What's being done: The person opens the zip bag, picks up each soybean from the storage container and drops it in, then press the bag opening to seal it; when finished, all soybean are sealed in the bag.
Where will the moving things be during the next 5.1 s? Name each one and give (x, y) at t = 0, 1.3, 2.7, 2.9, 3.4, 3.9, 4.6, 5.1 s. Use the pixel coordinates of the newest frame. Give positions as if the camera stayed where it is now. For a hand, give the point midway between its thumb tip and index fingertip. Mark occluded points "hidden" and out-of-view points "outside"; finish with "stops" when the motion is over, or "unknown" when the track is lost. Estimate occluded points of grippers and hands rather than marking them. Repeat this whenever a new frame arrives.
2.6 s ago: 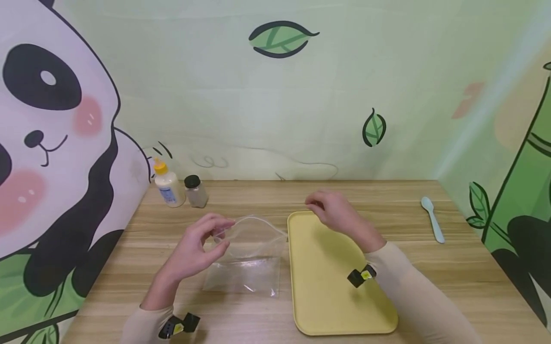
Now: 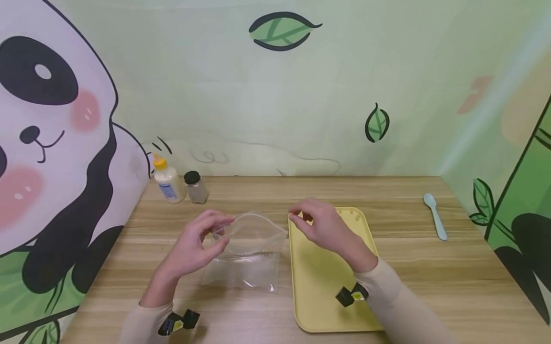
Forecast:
small yellow soybean: hidden hidden (326, 212) (326, 212) (326, 211) (324, 208) (315, 203) (304, 204)
right hand: (286, 213) (318, 205) (320, 212) (320, 212) (320, 211) (318, 206) (309, 201) (299, 204)

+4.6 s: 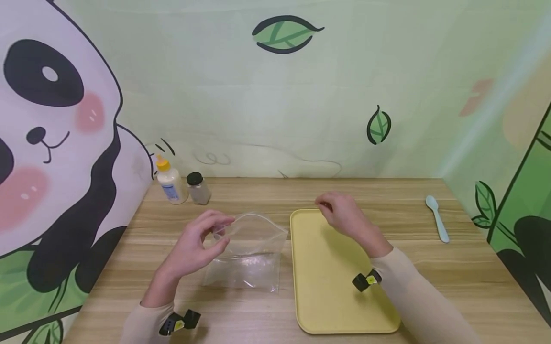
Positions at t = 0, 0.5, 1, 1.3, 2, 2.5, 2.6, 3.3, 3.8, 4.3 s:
small yellow soybean: (317, 204) (305, 205) (291, 213) (281, 218) (267, 224) hidden hidden hidden hidden hidden
right hand: (310, 203) (300, 205) (287, 212) (278, 216) (266, 222) (274, 217) (276, 216) (294, 207) (305, 202) (314, 202)

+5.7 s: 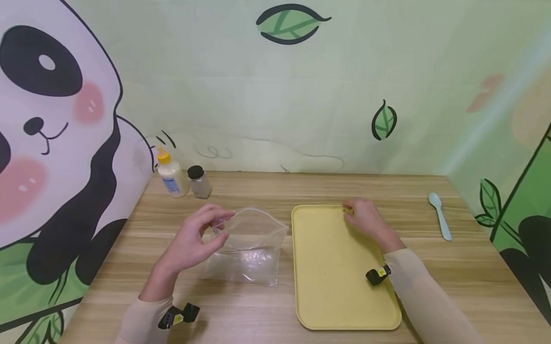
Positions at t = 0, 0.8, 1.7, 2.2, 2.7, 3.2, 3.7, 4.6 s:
small yellow soybean: (344, 209) (344, 210) (343, 211) (344, 209) (343, 207) (340, 205) (335, 204) (311, 205)
right hand: (335, 207) (335, 211) (336, 211) (336, 209) (334, 205) (332, 204) (326, 203) (303, 202)

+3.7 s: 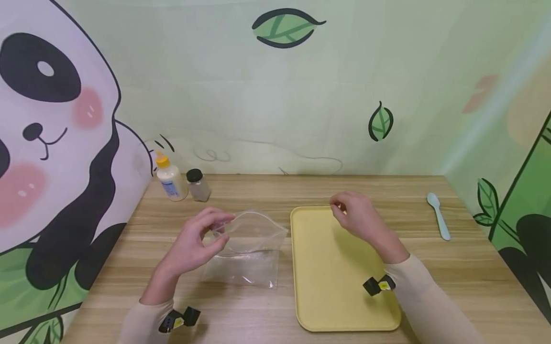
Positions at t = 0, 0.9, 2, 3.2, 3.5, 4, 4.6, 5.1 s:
small yellow soybean: (331, 204) (306, 205) (272, 218) hidden hidden hidden hidden hidden
right hand: (324, 204) (301, 204) (270, 216) (289, 208) (298, 206) (310, 203) (322, 202) (331, 204)

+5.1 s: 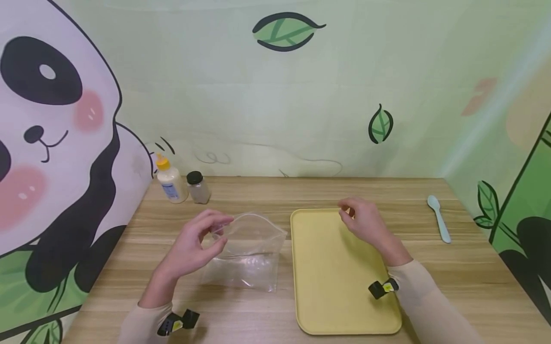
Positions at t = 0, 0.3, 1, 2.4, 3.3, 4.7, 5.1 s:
small yellow soybean: hidden hidden hidden (358, 214) (357, 216) (338, 210) (332, 208)
right hand: (331, 206) (336, 207) (343, 212) (351, 217) (348, 215) (330, 208) (325, 208)

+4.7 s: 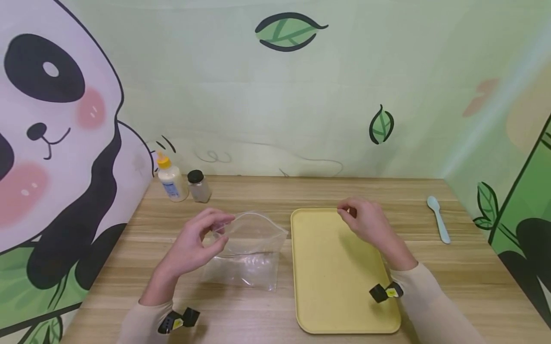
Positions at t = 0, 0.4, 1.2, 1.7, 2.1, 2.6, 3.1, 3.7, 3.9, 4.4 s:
small yellow soybean: (338, 209) (333, 208) (316, 207) (303, 208) (288, 213) (272, 220) (270, 221) hidden hidden hidden
right hand: (331, 208) (325, 207) (312, 206) (299, 207) (284, 212) (270, 217) (269, 219) (287, 213) (295, 210) (313, 206)

